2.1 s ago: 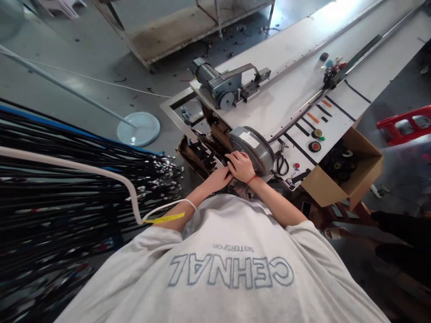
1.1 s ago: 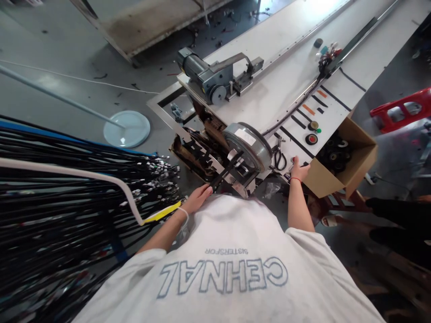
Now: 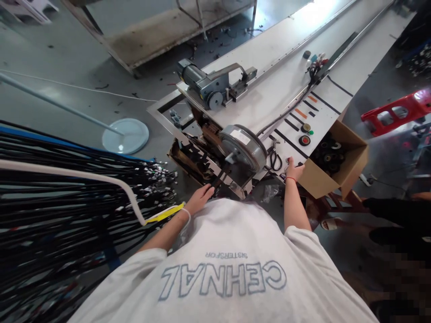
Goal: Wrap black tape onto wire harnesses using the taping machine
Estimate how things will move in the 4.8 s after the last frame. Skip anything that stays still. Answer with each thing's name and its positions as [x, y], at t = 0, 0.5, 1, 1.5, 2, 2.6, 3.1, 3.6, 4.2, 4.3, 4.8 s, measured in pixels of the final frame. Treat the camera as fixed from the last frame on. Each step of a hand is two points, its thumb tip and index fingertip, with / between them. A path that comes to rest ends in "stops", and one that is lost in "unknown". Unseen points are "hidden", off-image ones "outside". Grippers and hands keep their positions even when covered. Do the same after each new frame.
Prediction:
black wire harness: [220, 177] [219, 175] [261, 163] [241, 161] [244, 156] [225, 160] [210, 166] [216, 169] [215, 177] stops
left hand: [215, 188]/[211, 194] [214, 184]/[210, 192] [215, 189]/[209, 193] [207, 192]/[203, 197] [217, 187]/[213, 190] [215, 183]/[212, 190] [212, 184]/[209, 191] [224, 175]/[222, 179] [212, 191]/[206, 195] [206, 195]/[200, 201] [203, 195]/[201, 201]
right hand: [291, 158]/[301, 163] [291, 158]/[302, 163] [299, 134]/[308, 133] [298, 138]/[309, 134] [290, 159]/[302, 162] stops

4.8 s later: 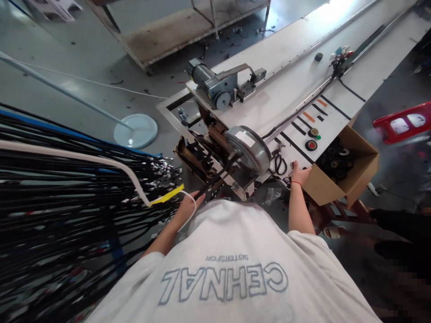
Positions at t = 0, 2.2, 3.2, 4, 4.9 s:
black wire harness: [214, 182] [278, 126] stops
left hand: [205, 195]/[203, 200] [217, 157]/[217, 159] [241, 169]/[238, 172] [227, 157]/[224, 158] unknown
right hand: [295, 161]/[310, 166] [240, 119]/[242, 134] unknown

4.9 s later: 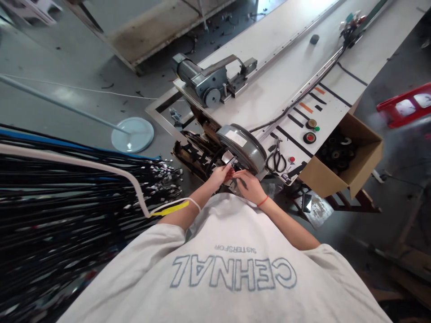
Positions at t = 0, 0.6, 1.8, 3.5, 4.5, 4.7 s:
black wire harness: [271, 123] [271, 123] [271, 123] [226, 163] [222, 173] [222, 173]
right hand: [239, 181]/[232, 179] [238, 181]/[232, 165] [231, 168]/[236, 177] [296, 156]/[309, 163] [297, 156]/[308, 162] [302, 155]/[307, 162]

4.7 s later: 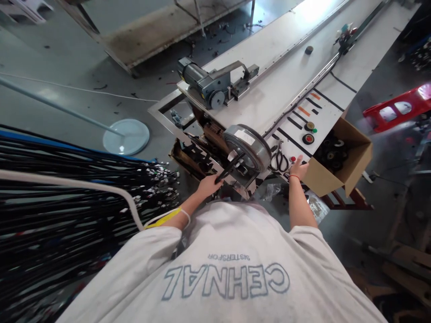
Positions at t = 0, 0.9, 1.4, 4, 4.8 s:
black wire harness: [225, 173] [219, 181] [225, 171] [224, 179] [221, 178]
left hand: [223, 180]/[220, 182] [209, 191]/[211, 193] [222, 174]/[223, 175] [199, 147]/[199, 159] [218, 185]/[216, 188]

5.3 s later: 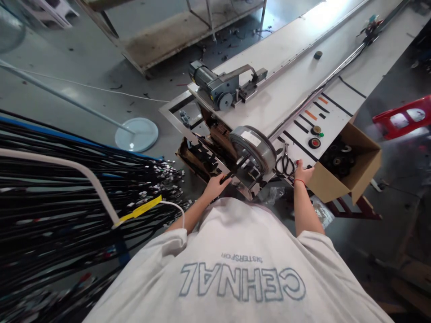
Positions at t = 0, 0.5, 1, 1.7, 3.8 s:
black wire harness: [229, 175] [220, 182] [222, 177] [228, 176] [237, 186]
left hand: [230, 178]/[226, 184] [213, 192]/[209, 196] [214, 187]/[215, 189] [229, 178]/[230, 185] [242, 162]/[238, 163]
right hand: [300, 160]/[311, 166] [305, 160]/[311, 166] [301, 160]/[310, 165] [302, 160]/[312, 166] [238, 117]/[244, 134]

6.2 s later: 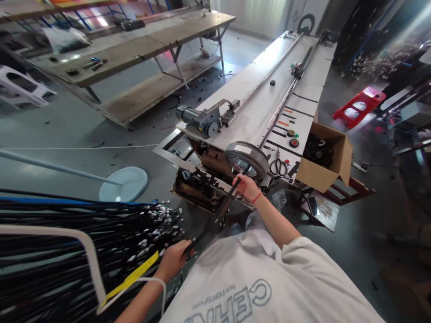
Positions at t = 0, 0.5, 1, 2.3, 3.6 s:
black wire harness: [226, 203] [202, 218] [161, 246] [209, 224] [232, 193]
left hand: [184, 256]/[192, 256] [227, 188]/[232, 200] [303, 278]/[297, 296] [254, 234]/[253, 244] [233, 207]/[231, 212]

